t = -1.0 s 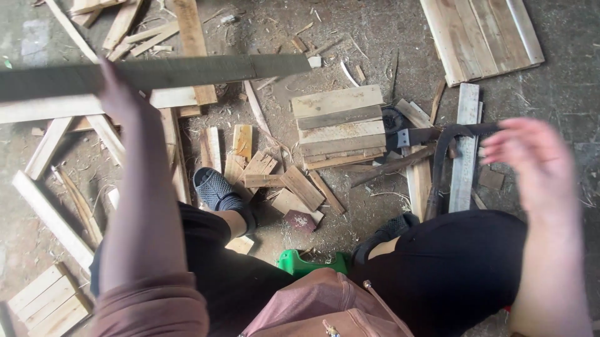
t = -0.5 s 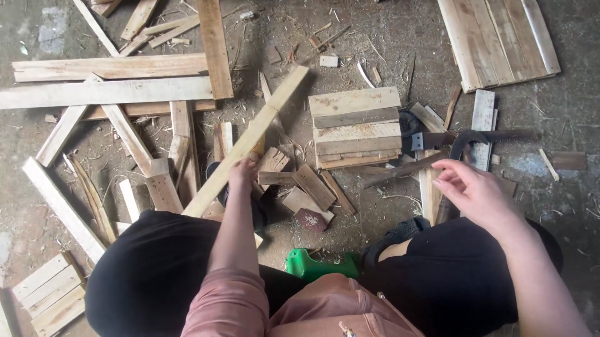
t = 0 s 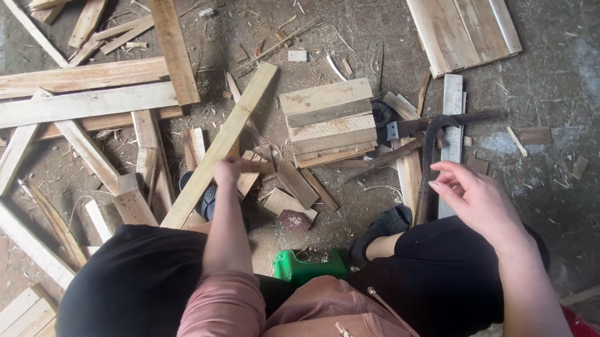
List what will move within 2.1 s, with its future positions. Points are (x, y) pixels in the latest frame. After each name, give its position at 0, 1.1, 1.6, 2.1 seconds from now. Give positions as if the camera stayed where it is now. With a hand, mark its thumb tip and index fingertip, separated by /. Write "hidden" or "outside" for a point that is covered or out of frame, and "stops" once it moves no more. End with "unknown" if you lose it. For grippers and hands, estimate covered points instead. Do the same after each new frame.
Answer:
long pale wooden plank: (219, 145) (219, 145) (219, 145) (237, 145)
short brown wood offcut: (254, 167) (308, 188) (290, 206) (290, 206)
left hand: (239, 164)/(240, 163) (280, 185)/(282, 179) (244, 189)/(238, 170) (245, 143)/(243, 123)
right hand: (437, 189)/(436, 168) (419, 187)/(413, 163) (421, 211)/(412, 181) (422, 219)/(412, 186)

